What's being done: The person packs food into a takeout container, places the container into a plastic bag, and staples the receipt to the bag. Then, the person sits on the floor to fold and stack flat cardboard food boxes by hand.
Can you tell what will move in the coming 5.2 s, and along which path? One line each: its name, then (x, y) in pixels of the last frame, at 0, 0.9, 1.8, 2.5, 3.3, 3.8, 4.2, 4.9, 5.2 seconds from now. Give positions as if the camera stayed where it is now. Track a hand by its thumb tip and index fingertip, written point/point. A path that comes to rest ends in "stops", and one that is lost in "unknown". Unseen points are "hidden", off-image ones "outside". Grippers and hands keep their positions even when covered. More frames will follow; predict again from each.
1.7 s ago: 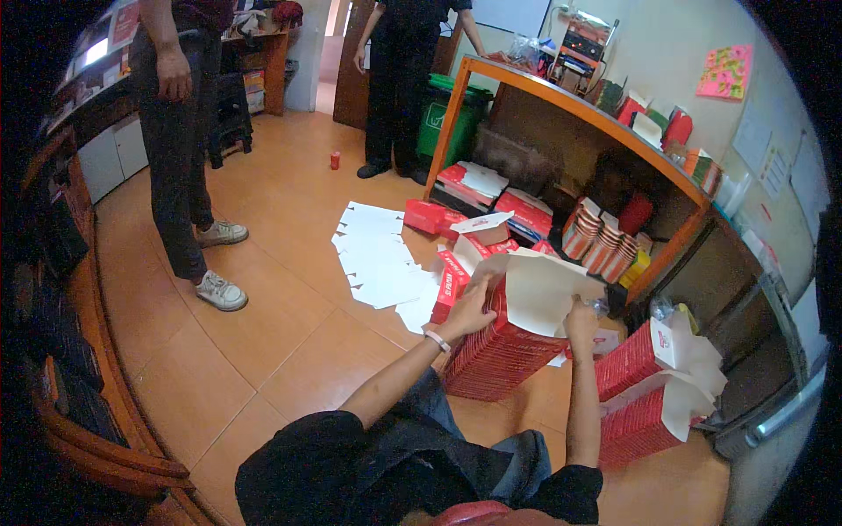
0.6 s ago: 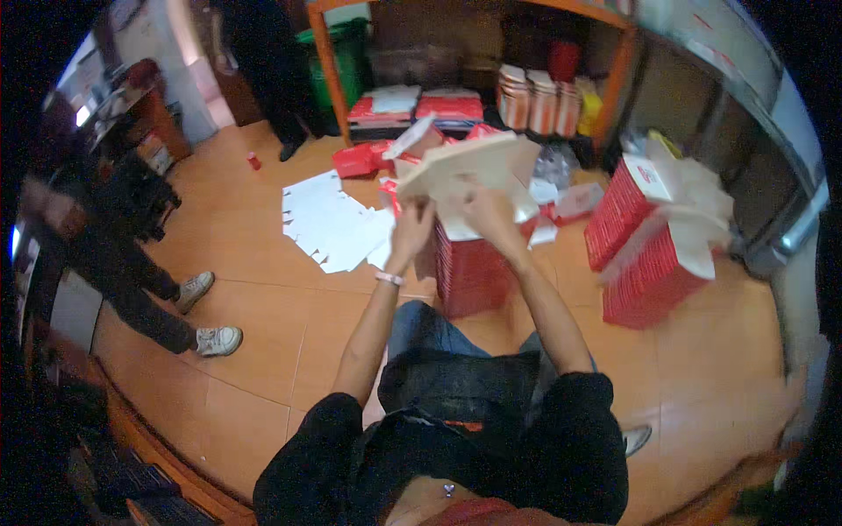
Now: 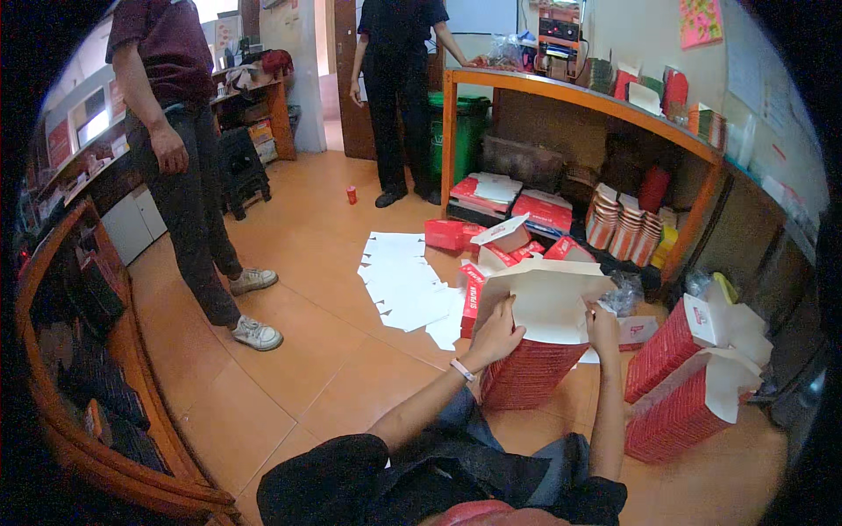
stack of nested red food boxes: (537, 339) (540, 338) (550, 356) (553, 349) (556, 358) stops
left hand: (521, 327)/(510, 294) (493, 329)/(469, 304) (518, 298)/(511, 282) (523, 292)/(519, 276) (523, 291)/(514, 286) (524, 297)/(530, 285) (525, 309)/(535, 286) (542, 298)/(538, 291) (542, 304)/(538, 289)
right hand: (592, 314)/(591, 304) (610, 309)/(623, 299) (601, 359)/(603, 347) (602, 357)/(600, 349) (613, 358)/(619, 352) (606, 354)/(611, 334) (602, 360)/(608, 336) (595, 335)/(603, 343) (590, 338)/(605, 337)

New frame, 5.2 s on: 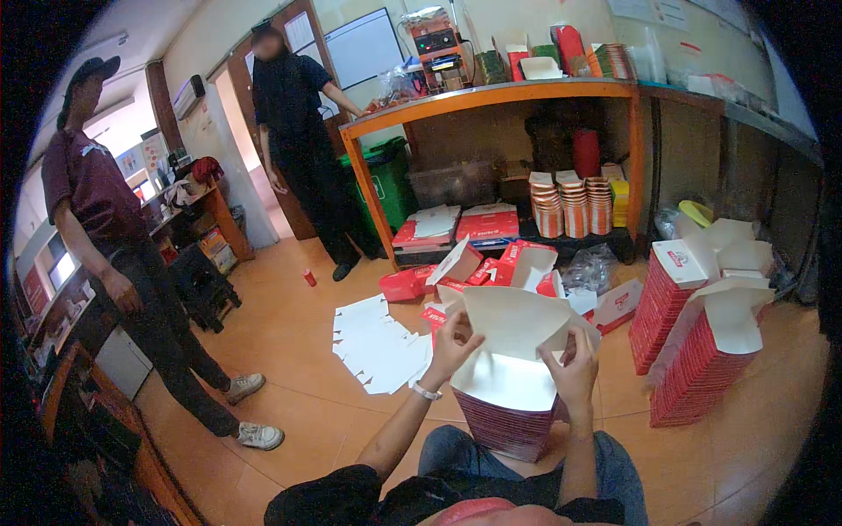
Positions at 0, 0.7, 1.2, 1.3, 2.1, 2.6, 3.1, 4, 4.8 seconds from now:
left hand: (484, 331)/(476, 317) (458, 329)/(463, 314) (472, 334)/(475, 320) (475, 329)/(474, 320) (462, 336)/(463, 298) (481, 356)/(462, 317) (472, 359)/(466, 341) (461, 387)/(494, 348) (464, 384)/(497, 351)
right hand: (546, 348)/(565, 338) (568, 348)/(568, 330) (572, 355)/(568, 339) (568, 349)/(569, 337) (580, 343)/(578, 315) (542, 371)/(562, 339) (537, 383)/(562, 358) (542, 402)/(535, 354) (538, 404)/(524, 368)

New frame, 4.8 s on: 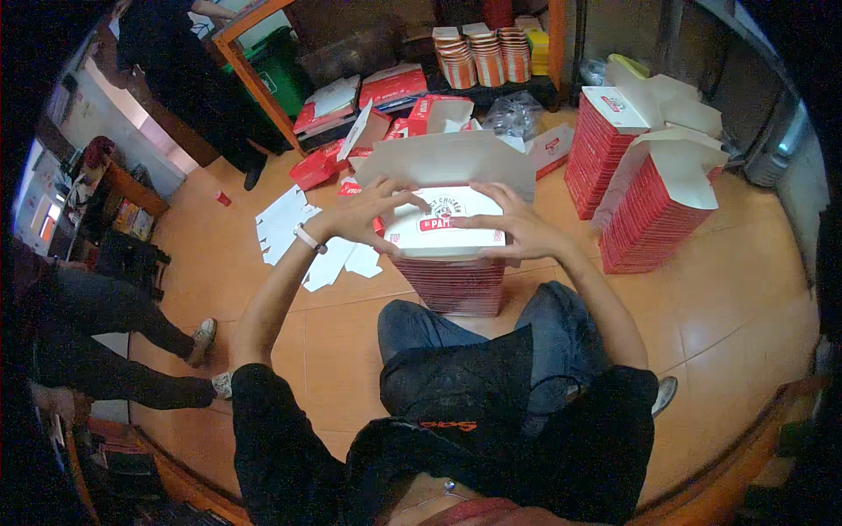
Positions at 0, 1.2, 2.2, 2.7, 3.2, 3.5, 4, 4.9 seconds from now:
stack of nested red food boxes: (447, 239) (453, 239) (460, 239) (461, 242) (448, 243) (442, 240) (431, 246) (431, 246)
stack of nested red food boxes with open top: (655, 208) (655, 208) (655, 208) (655, 208) (655, 208) (655, 208) (671, 205) (698, 208)
left hand: (395, 254)/(422, 210) (437, 270)/(454, 211) (430, 270)/(413, 226) (442, 302)/(413, 291) (441, 301)/(425, 285) (440, 299)/(424, 281) (428, 304)/(413, 285) (429, 305)/(414, 284)
right hand: (482, 261)/(458, 223) (517, 179)/(517, 164) (516, 213)/(517, 198) (517, 220)/(517, 214) (523, 237)/(527, 219) (611, 237)/(653, 255) (634, 222)/(670, 240) (670, 226)/(696, 247)

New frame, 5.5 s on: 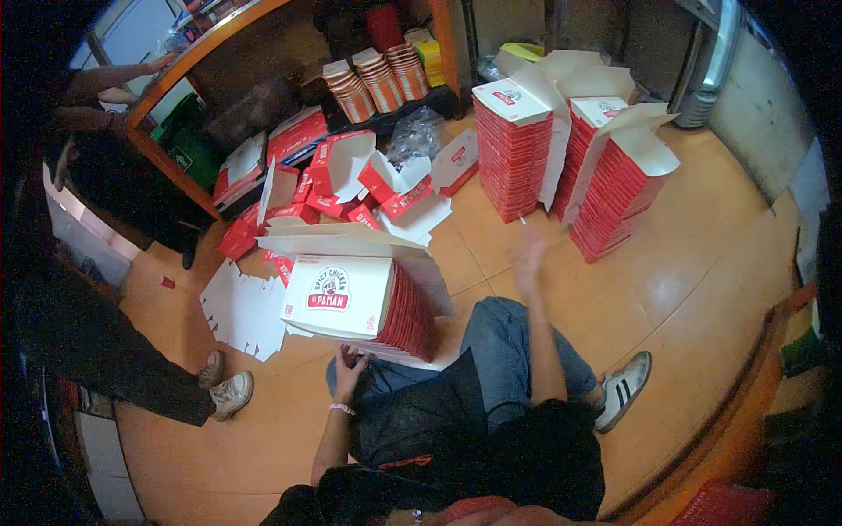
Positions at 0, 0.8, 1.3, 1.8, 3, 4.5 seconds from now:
stack of nested red food boxes: (358, 297) (417, 247) (530, 228) (559, 212) (546, 214) (546, 214)
left hand: (366, 358)/(344, 342) (362, 359)/(352, 342) (336, 372)/(330, 358) (338, 374)/(333, 360) (319, 377)/(312, 373) unknown
right hand: (512, 252)/(531, 232) (476, 247)/(478, 242) (574, 254)/(580, 252) (595, 253)/(601, 251) (465, 327)/(489, 304) (456, 357)/(471, 325)

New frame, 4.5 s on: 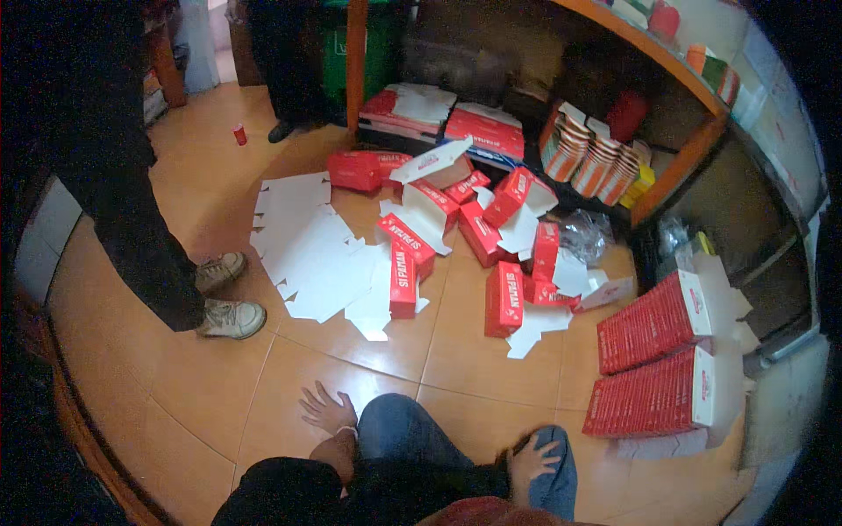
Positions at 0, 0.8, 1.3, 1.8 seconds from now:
single red and white food box: (397, 287) (397, 287) (405, 320) (496, 364)
right hand: (509, 452)/(541, 435) (414, 322)/(436, 292) (426, 329)/(438, 308) (510, 384)/(520, 374)

